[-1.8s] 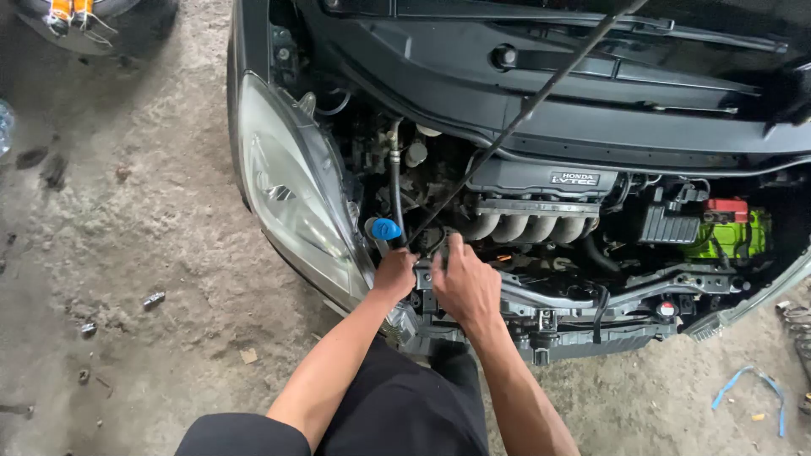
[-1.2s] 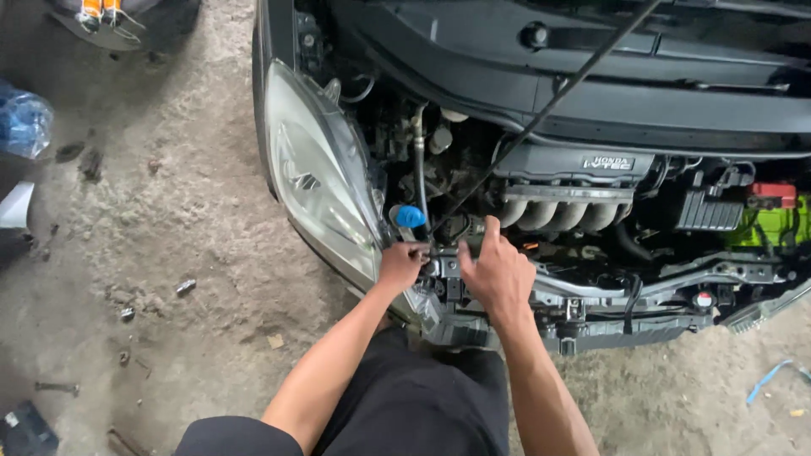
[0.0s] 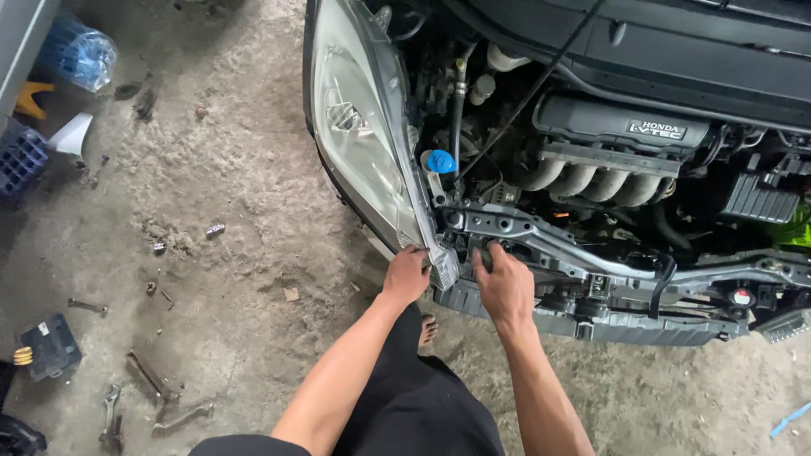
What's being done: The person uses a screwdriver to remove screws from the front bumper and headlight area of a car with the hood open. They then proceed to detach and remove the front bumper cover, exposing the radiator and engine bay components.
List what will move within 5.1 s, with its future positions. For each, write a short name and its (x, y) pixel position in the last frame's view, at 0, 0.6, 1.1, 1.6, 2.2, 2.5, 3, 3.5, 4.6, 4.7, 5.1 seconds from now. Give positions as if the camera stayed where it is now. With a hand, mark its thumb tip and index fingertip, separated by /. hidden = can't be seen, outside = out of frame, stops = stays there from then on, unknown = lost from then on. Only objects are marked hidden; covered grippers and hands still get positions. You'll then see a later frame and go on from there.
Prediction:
green-handled screwdriver: (485, 257) (482, 254) (478, 254) (474, 244) (474, 237) (476, 236) (474, 234) (478, 237) stops
left hand: (427, 266)/(426, 251) (439, 254)/(436, 241) (441, 251)/(441, 239) (461, 247)/(458, 236) (457, 245)/(455, 246) (455, 242)/(457, 240) (456, 247)/(460, 248) (457, 244)/(464, 243) stops
right hand: (474, 255)/(487, 251) (470, 253)/(484, 249) (467, 252)/(481, 249) (463, 243)/(493, 237) (463, 234)/(488, 240) (465, 234)/(489, 239) (462, 237)/(489, 237) (468, 237)/(494, 226) (475, 229)/(498, 238) (470, 232)/(497, 232) (470, 239)/(502, 227)

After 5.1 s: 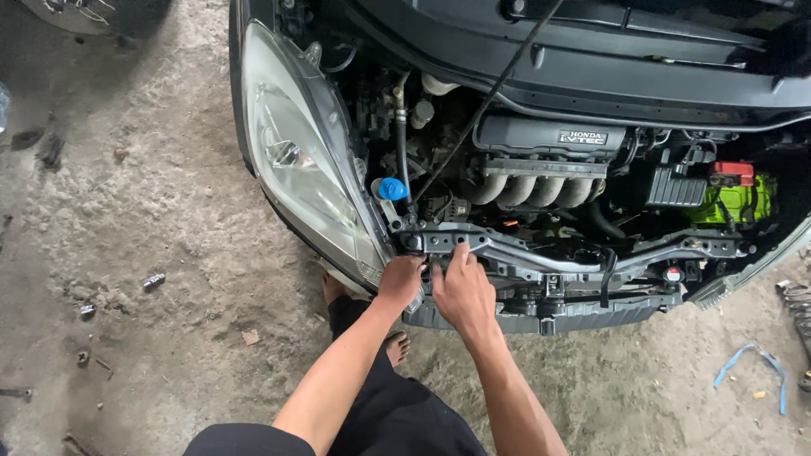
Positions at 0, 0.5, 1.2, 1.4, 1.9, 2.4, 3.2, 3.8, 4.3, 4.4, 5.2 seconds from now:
green-handled screwdriver: (444, 262) (449, 266) (439, 271) (434, 276) (443, 278) (438, 272) (433, 273) (441, 271) (439, 271) (444, 272) (440, 279)
right hand: (433, 266)/(462, 249) (436, 267)/(463, 276) (432, 271)/(454, 271) (427, 283)/(447, 271) (429, 280)/(455, 274) (426, 277)/(453, 274) (421, 276)/(454, 266) (425, 267)/(453, 272) (429, 278)/(450, 274) (431, 273)/(458, 276) (428, 289)/(449, 281)

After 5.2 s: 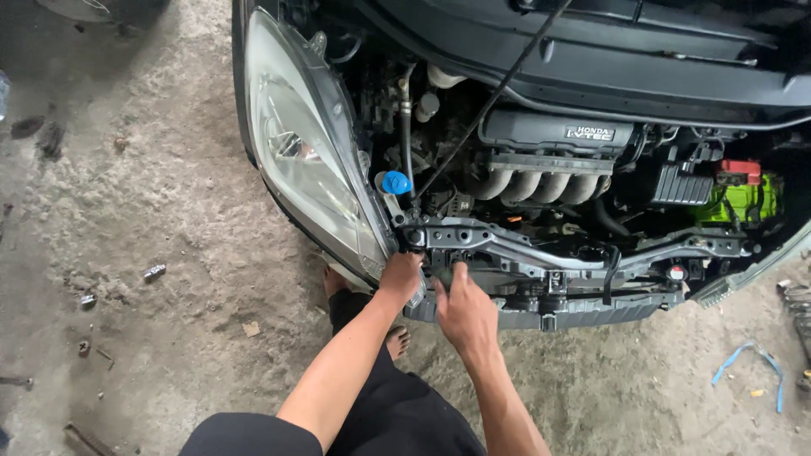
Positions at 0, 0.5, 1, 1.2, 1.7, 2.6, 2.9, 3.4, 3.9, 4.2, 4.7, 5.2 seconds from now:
green-handled screwdriver: (445, 274) (449, 320) (440, 314) (438, 310) (436, 309) (437, 312) (438, 313) (435, 319) (436, 315) (435, 313) (431, 317) (443, 313)
left hand: (418, 261)/(421, 257) (434, 276)/(439, 270) (441, 271)/(440, 271) (436, 268)/(437, 268) (434, 269)/(437, 271) (435, 268)/(437, 270) (436, 269)/(436, 268) (439, 268)/(437, 265) (438, 267)/(436, 266) (437, 266)/(435, 266) (438, 265)/(437, 266) (447, 267)/(448, 265)
right hand: (433, 284)/(454, 276) (449, 338)/(449, 342) (438, 330)/(434, 332) (436, 327)/(432, 326) (433, 324)/(430, 326) (442, 328)/(440, 326) (431, 328)/(434, 323) (449, 332)/(437, 330) (436, 329)/(441, 335) (437, 327)/(443, 335) (441, 325)/(427, 328) (451, 323)/(442, 332)

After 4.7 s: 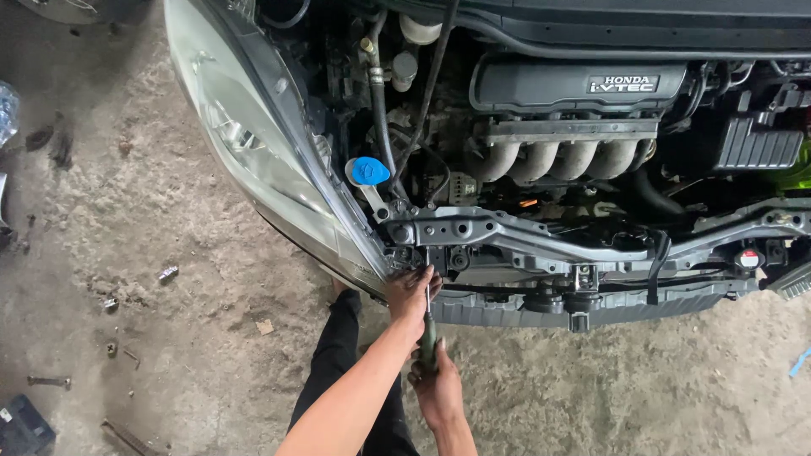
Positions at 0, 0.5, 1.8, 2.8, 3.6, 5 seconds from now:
green-handled screwdriver: (428, 331) (444, 324) (439, 324) (440, 330) (443, 324) (467, 318)
left hand: (434, 269)/(434, 269) (446, 270)/(448, 266) (444, 268)/(441, 262) (444, 265)/(439, 259) (445, 263)/(441, 257) (465, 265)/(462, 259)
right hand: (440, 339)/(423, 344) (453, 337)/(443, 347) (446, 336)/(444, 343) (453, 329)/(439, 334) (447, 336)/(455, 348) (466, 334)/(474, 340)

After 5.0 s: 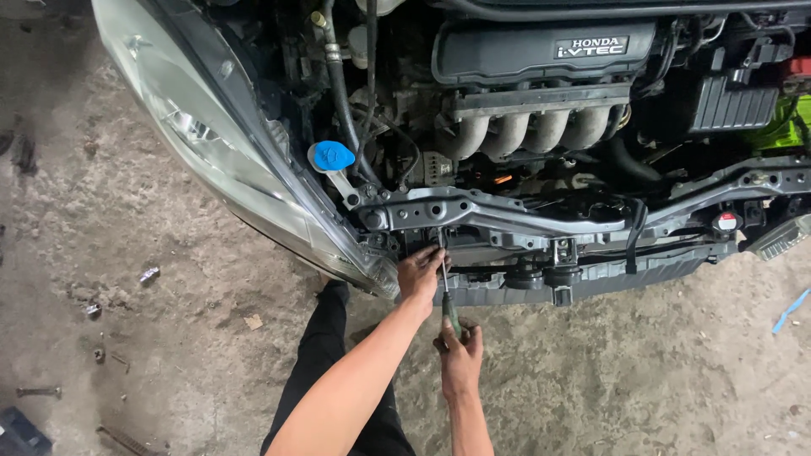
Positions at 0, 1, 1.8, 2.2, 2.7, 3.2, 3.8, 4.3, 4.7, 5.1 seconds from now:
green-handled screwdriver: (449, 305) (447, 309) (446, 308) (443, 308) (449, 324) (304, 172) outside outside outside outside
left hand: (444, 251)/(441, 245) (446, 252)/(437, 243) (447, 250)/(442, 241) (445, 246)/(439, 239) (433, 256)/(414, 247) (303, 215)/(306, 209) outside outside outside outside
right hand: (447, 322)/(456, 326) (441, 323)/(453, 325) (445, 326)/(444, 328) (436, 329)/(445, 321) (460, 306)/(452, 303) unknown

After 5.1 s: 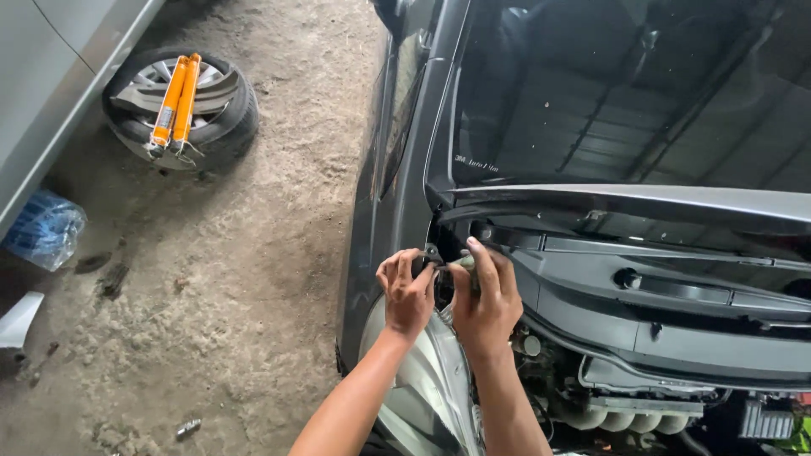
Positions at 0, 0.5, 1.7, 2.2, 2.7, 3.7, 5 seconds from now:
right hand: (456, 264)/(471, 237) (461, 263)/(467, 236) (466, 257)/(476, 234) (466, 263)/(480, 238) (464, 266)/(473, 237) (473, 273)/(493, 245) (471, 282)/(483, 252)

